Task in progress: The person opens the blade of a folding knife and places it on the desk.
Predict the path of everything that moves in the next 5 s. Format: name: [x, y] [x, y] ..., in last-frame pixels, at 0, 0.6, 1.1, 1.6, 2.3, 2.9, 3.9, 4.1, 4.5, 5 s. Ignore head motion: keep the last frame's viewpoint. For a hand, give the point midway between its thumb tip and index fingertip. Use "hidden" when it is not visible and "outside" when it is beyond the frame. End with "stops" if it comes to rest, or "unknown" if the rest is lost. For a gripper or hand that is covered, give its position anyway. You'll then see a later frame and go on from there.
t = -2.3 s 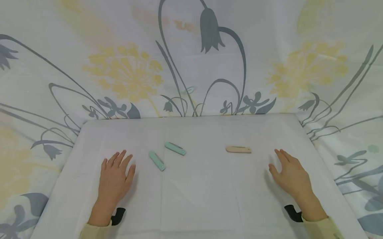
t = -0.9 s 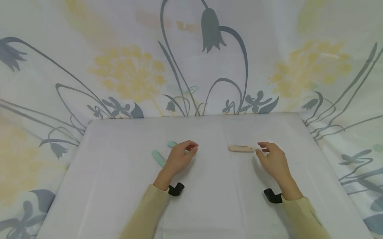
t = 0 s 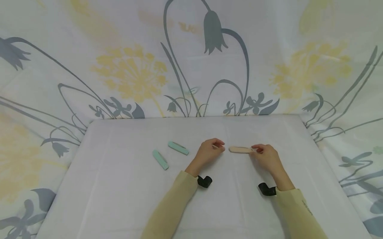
peach folding knife: [241, 150] [239, 151] [239, 152] [237, 153] [228, 157] [216, 162] [203, 167] [202, 167] [201, 166] [198, 166]
left hand: [226, 146] [231, 149] [231, 150] [228, 151] [219, 156] [206, 161] [197, 167] stops
right hand: [252, 150] [251, 153] [250, 155] [248, 155] [240, 160] [228, 162] [215, 166] [212, 164] [206, 163] [201, 164]

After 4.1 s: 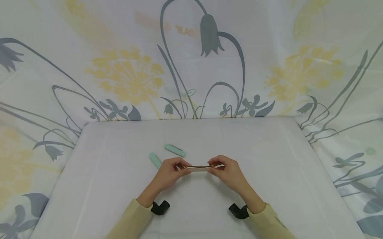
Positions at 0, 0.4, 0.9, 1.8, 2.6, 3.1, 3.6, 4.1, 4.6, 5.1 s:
right hand: [209, 166] [203, 165] [198, 166] [200, 163] [197, 159] [193, 162] [196, 161] [205, 154] [217, 154] [221, 156]

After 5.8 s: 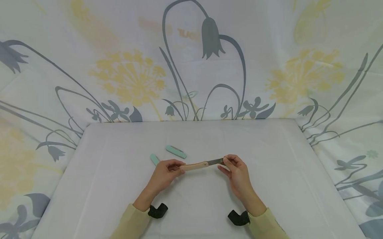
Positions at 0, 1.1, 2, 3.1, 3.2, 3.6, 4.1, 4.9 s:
mint green folding knife: [155, 160] [155, 160] [155, 160] [155, 160] [155, 160] [155, 160] [155, 160] [162, 166]
left hand: [187, 168] [184, 165] [184, 165] [153, 154] [152, 154] [153, 153] stops
right hand: [224, 158] [222, 166] [222, 166] [197, 162] [191, 163] [174, 167] [169, 171] [168, 171]

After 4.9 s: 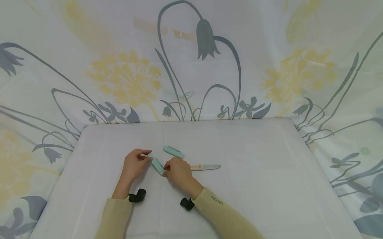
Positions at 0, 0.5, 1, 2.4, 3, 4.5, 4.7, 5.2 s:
mint green folding knife: [157, 165] [157, 164] [158, 160] [183, 166] [189, 167] stops
left hand: [153, 154] [152, 155] [151, 154] [178, 165] [186, 167] [192, 167] stops
right hand: [165, 172] [165, 171] [168, 164] [196, 163] [197, 162] [198, 162] [198, 160] [190, 161]

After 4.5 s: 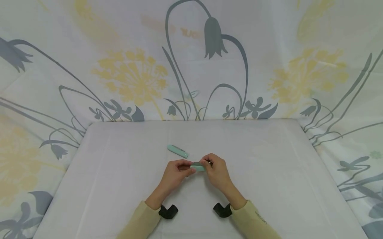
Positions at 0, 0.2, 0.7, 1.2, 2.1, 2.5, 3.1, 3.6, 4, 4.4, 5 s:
left hand: [197, 167] [197, 167] [197, 168] [196, 167] [193, 165] [189, 163] [186, 161] [188, 163] [189, 168] [189, 169] [186, 168]
right hand: [202, 162] [203, 160] [194, 161] [193, 162] [202, 154] [212, 152] [218, 154] [223, 153] [226, 152] [226, 153] [225, 167]

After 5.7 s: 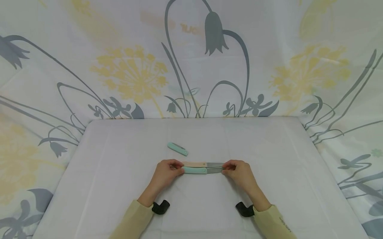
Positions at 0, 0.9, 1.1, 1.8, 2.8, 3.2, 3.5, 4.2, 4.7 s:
mint green folding knife: [178, 149] [178, 149] [178, 149] [178, 149] [179, 150] [179, 148] [180, 148] [186, 149] [194, 156]
left hand: [185, 168] [181, 163] [178, 159] [171, 143] [171, 144] [172, 143] [172, 143] [178, 148] [186, 157]
right hand: [224, 170] [223, 167] [221, 165] [201, 151] [191, 151] [191, 152] [191, 151] [199, 149] [207, 155]

